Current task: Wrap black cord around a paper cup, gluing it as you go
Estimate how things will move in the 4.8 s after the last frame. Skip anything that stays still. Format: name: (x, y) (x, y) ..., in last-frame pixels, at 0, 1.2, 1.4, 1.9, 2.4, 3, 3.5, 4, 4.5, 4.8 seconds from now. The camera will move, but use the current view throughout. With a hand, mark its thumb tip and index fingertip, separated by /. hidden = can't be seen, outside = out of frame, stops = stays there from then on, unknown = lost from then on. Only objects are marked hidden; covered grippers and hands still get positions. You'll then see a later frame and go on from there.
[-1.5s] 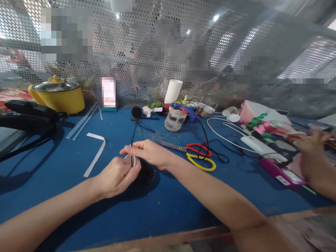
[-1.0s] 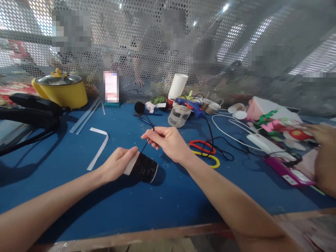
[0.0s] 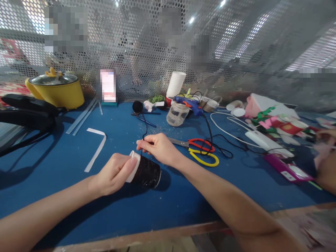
paper cup wrapped in black cord: (145, 171) (145, 171) (137, 159) (140, 158) (138, 159) (137, 158) (138, 158) (138, 159) (137, 157) (136, 156)
blue hot glue gun: (189, 104) (189, 104) (189, 104) (189, 104) (189, 104) (189, 104) (189, 104) (192, 96) (174, 118) (173, 140)
black cord: (143, 140) (139, 139) (136, 131) stops
left hand: (136, 159)/(123, 176) (134, 152)/(123, 172) (128, 140)/(126, 158) (131, 147)/(127, 166) (134, 141)/(136, 154) (134, 144)/(134, 157) (136, 150)/(127, 160) (135, 149)/(127, 161) (133, 146)/(130, 158) (131, 145)/(130, 158)
right hand: (137, 142)/(138, 151) (136, 140)/(144, 153) (146, 136)/(145, 143) (146, 154)/(141, 148) (141, 173)/(139, 148) (141, 168)/(142, 146) (200, 90)/(203, 102) (194, 97)/(193, 103) (174, 140)/(170, 131) (166, 153)/(166, 156)

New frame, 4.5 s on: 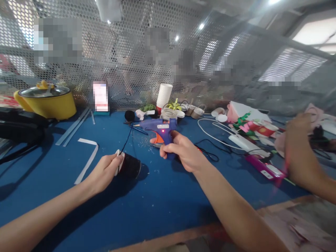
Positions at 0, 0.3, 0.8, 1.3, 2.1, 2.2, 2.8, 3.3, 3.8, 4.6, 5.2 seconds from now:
blue hot glue gun: (160, 128) (160, 148) (149, 171) (149, 177) (149, 179) (149, 178) (151, 177) (152, 173) (154, 171) (154, 174) (155, 166)
right hand: (163, 148)/(160, 139) (156, 161)/(157, 163) (149, 178)/(159, 181) (152, 183)/(157, 186) (154, 186)/(157, 188) (155, 184)/(158, 188) (153, 182)/(162, 186) (153, 180)/(164, 185) (154, 178)/(161, 182) (155, 181)/(164, 185) (154, 174)/(159, 177)

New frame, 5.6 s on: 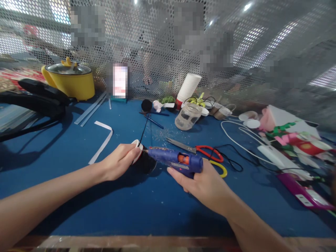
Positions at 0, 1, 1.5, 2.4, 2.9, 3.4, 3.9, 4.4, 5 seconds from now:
blue hot glue gun: (176, 160) (171, 169) (164, 177) (174, 151) (178, 135) (188, 115) (201, 103) (204, 105) (204, 105)
black cord: (144, 129) (144, 129) (144, 129) (144, 129) (144, 129) (144, 129) (144, 129) (144, 129) (155, 138)
left hand: (140, 146)/(133, 161) (141, 144)/(133, 159) (140, 142)/(137, 159) (138, 144)/(136, 162) (139, 145)/(136, 163) (139, 146)/(133, 162) (139, 147)/(135, 163) (142, 148)/(133, 162) (141, 141)/(140, 157)
right hand: (169, 168)/(173, 172) (167, 175)/(176, 181) (166, 183)/(173, 189) (166, 161)/(175, 171) (172, 146)/(176, 143) (181, 123)/(180, 127) (198, 98)/(193, 106) unknown

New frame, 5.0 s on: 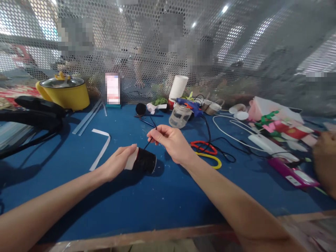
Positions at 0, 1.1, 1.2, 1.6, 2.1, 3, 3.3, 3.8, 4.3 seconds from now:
paper cup wrapped in black cord: (142, 160) (149, 168) (149, 167) (149, 167) (140, 158) stops
blue hot glue gun: (190, 106) (190, 106) (190, 106) (190, 106) (190, 106) (188, 93) (167, 121) (161, 133) (162, 134)
black cord: (150, 139) (146, 140) (146, 138) (145, 137) (144, 130) stops
translucent glue stick: (87, 118) (87, 118) (87, 118) (87, 118) (87, 118) (91, 109) (108, 79) (178, 80) (186, 107)
left hand: (138, 144)/(139, 159) (141, 154)/(138, 170) (141, 154)/(137, 171) (142, 155)/(138, 171) (126, 117)/(121, 127) (106, 103)/(98, 110) (109, 92)/(108, 98) (166, 118)/(167, 116) (159, 120)/(161, 121)
right hand: (150, 131)/(149, 137) (142, 141)/(146, 148) (142, 142)/(145, 150) (139, 144)/(149, 153) (143, 159)/(151, 159) (185, 107)/(187, 106) (166, 130)/(168, 124) (161, 140)/(159, 133) (161, 141)/(159, 137)

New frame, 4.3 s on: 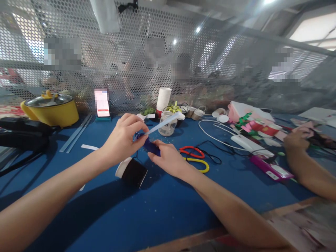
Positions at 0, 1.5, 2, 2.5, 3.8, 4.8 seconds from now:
paper cup wrapped in black cord: (133, 172) (133, 172) (133, 172) (133, 172) (140, 167) (145, 182)
blue hot glue gun: (150, 146) (142, 137) (146, 134) (148, 137) (159, 147) (149, 151)
translucent glue stick: (162, 125) (187, 131) (194, 131) (192, 130) (198, 154) (194, 156)
left hand: (145, 134)/(147, 134) (145, 168)/(145, 171) (165, 156)/(162, 155) (169, 163)/(164, 159) (141, 178)/(141, 170) (143, 168)/(145, 168)
right hand: (151, 152)/(148, 148) (148, 153)/(144, 149) (152, 150)/(147, 146) (175, 126)/(177, 131) (151, 154)/(150, 152) (144, 163)/(135, 158)

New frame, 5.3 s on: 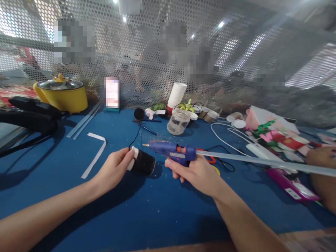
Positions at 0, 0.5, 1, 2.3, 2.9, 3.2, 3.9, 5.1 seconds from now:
blue hot glue gun: (174, 152) (174, 163) (170, 169) (170, 171) (174, 168) (171, 169) (175, 160) (174, 159)
translucent glue stick: (262, 162) (260, 172) (261, 183) (262, 191) (264, 177) (264, 181) (263, 163) (264, 167)
left hand: (137, 151)/(134, 163) (139, 154)/(136, 167) (139, 153)/(137, 166) (139, 154)/(134, 168) (139, 155)/(131, 169) stops
right hand: (166, 162)/(168, 167) (167, 173)/(171, 178) (166, 177)/(174, 181) (166, 179)/(177, 185) (169, 176)/(175, 183) (167, 178)/(173, 183) (169, 169)/(188, 190) (169, 170)/(181, 187)

